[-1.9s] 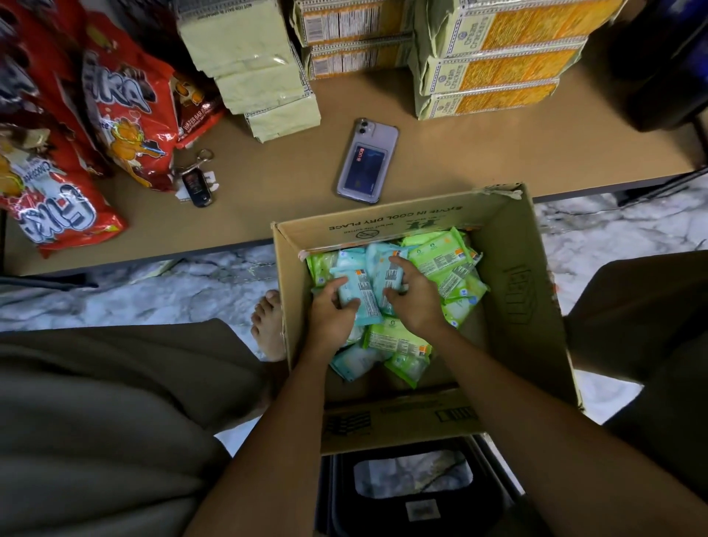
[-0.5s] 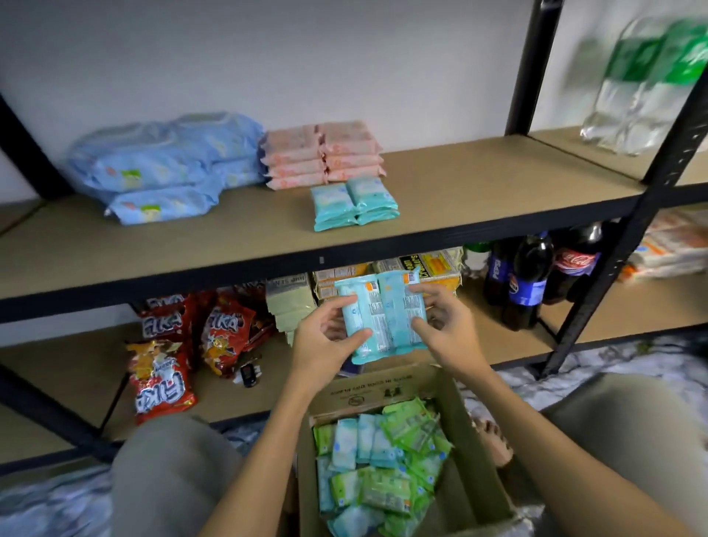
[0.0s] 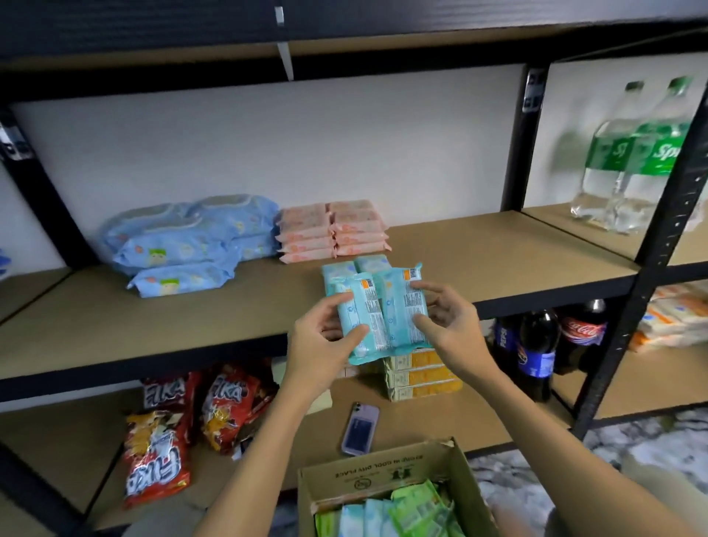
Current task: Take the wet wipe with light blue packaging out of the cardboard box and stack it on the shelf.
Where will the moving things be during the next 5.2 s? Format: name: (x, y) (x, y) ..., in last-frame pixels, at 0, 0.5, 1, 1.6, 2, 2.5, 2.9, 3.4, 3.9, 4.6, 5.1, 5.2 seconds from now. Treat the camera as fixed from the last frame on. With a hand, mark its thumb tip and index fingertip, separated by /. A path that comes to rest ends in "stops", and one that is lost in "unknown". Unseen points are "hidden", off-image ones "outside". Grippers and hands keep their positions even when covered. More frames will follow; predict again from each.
light blue wet wipe pack: (361, 317) (340, 266) (341, 273) (346, 271) (334, 262) (341, 269) stops
light blue wet wipe pack: (403, 308) (389, 254) (378, 266) (379, 267) (379, 267) (377, 267) (374, 265) (388, 252) (376, 262) stops
left hand: (367, 329)/(354, 298) (337, 263)/(326, 244) (334, 268)/(330, 260) (351, 252)/(338, 252) (322, 248)/(323, 249) (331, 267)/(332, 260) (333, 266)/(332, 258) (332, 265)/(332, 257) (332, 267)/(332, 260) (340, 267)/(335, 258) stops
right hand: (415, 315)/(411, 285) (399, 257)/(396, 235) (381, 263)/(382, 251) (387, 264)/(386, 253) (387, 263)/(385, 253) (378, 255)/(384, 253) (361, 262)/(382, 252) (382, 232)/(382, 240) (378, 258)/(383, 246) (380, 264)/(380, 250) (382, 258)/(382, 249) (386, 255)/(386, 247)

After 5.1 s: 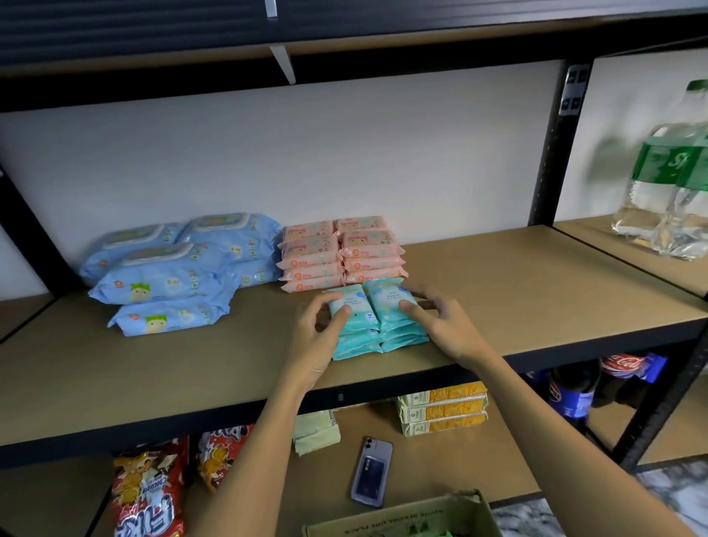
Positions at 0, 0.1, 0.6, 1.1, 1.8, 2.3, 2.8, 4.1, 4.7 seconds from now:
light blue wet wipe pack: (391, 302) (391, 302) (399, 316) stops
left hand: (347, 307)/(346, 297) (346, 307)/(343, 293) (354, 386)/(323, 349) (381, 507)/(370, 471) outside outside outside outside outside
right hand: (402, 300)/(400, 286) (407, 298)/(406, 284) (425, 368)/(444, 330) (423, 499)/(436, 449) outside outside outside outside outside

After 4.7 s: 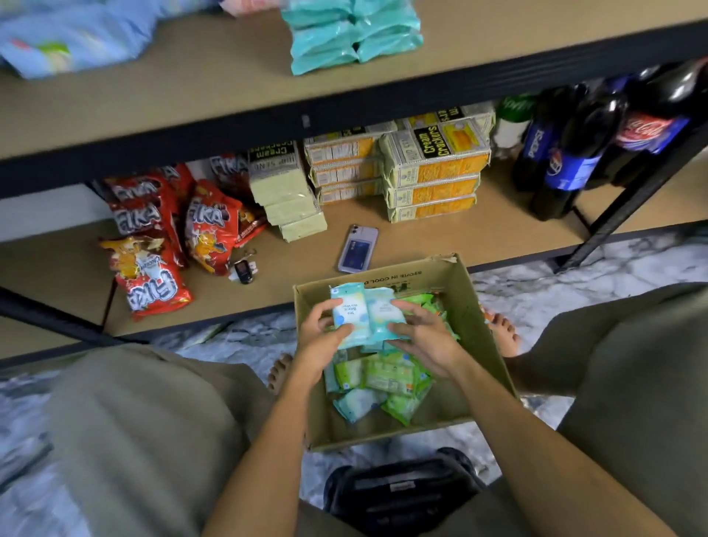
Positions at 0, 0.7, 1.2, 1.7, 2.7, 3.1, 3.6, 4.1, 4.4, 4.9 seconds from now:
light blue wet wipe pack: (351, 314) (351, 216) (348, 91) outside (307, 17) (309, 21) (322, 17) (316, 20) stops
light blue wet wipe pack: (385, 313) (403, 209) (420, 74) outside outside outside (382, 3) (381, 0) (375, 1) (376, 5)
left hand: (354, 329)/(345, 304) (357, 247)/(336, 200) (357, 110)/(323, 29) outside outside outside outside outside outside outside
right hand: (386, 327)/(388, 305) (409, 243)/(415, 192) (434, 97)/(444, 19) outside outside outside outside outside outside outside

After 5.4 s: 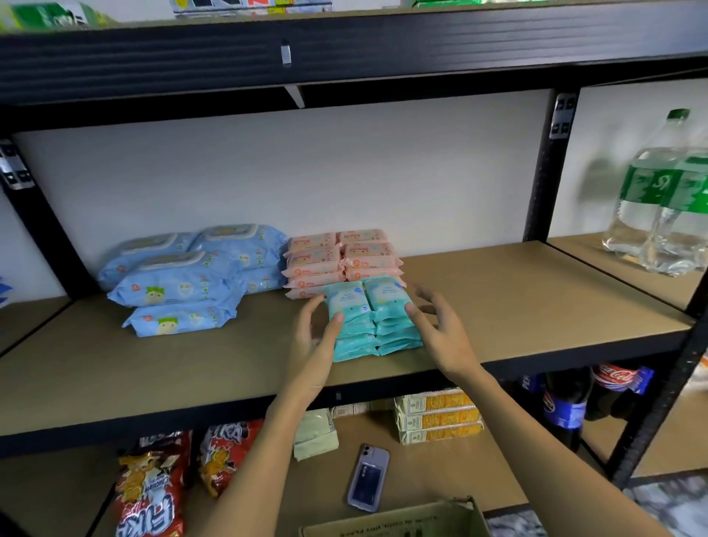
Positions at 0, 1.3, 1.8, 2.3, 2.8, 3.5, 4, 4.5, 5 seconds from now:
left hand: (338, 316)/(326, 296) outside/(357, 512) outside outside outside outside outside outside outside
right hand: (406, 303)/(413, 284) (406, 529)/(418, 495) outside outside outside outside outside outside outside

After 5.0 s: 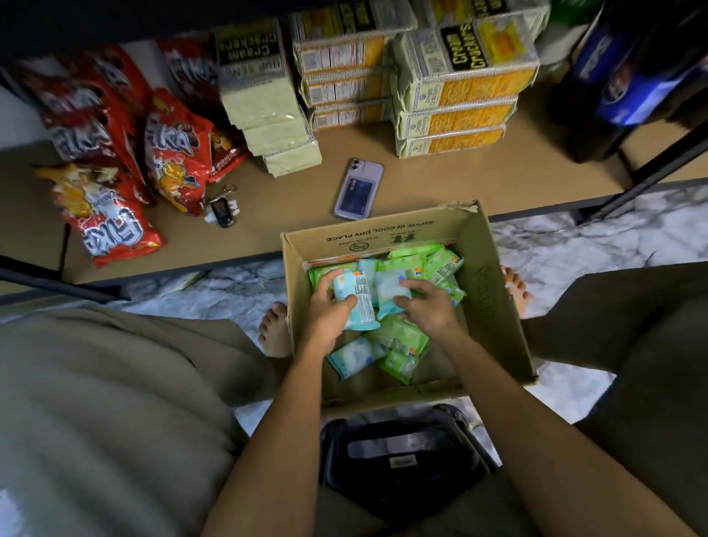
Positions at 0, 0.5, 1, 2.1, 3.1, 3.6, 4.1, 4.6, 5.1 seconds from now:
light blue wet wipe pack: (357, 296) (359, 259) (365, 169) outside outside outside outside outside outside
light blue wet wipe pack: (392, 291) (405, 250) (437, 154) outside outside outside outside outside outside
left hand: (353, 301)/(346, 272) (360, 276)/(346, 236) (380, 207)/(351, 115) unknown
right hand: (393, 299)/(397, 286) (410, 269)/(416, 248) (452, 203)/(465, 153) unknown

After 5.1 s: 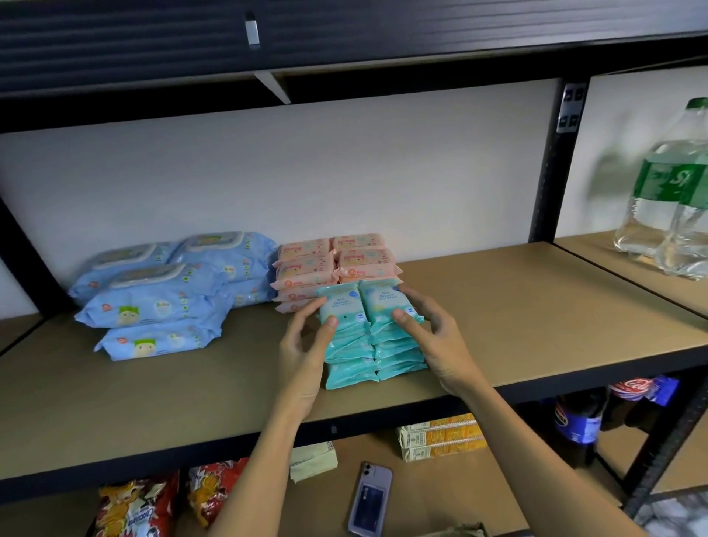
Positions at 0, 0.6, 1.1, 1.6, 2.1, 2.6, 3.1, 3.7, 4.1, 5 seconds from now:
left hand: (336, 319)/(327, 299) (327, 345)/(309, 318) (349, 487)/(339, 451) outside outside outside outside outside outside outside
right hand: (394, 312)/(395, 289) (417, 332)/(434, 300) (421, 471)/(443, 421) outside/(422, 525) outside outside outside outside outside outside

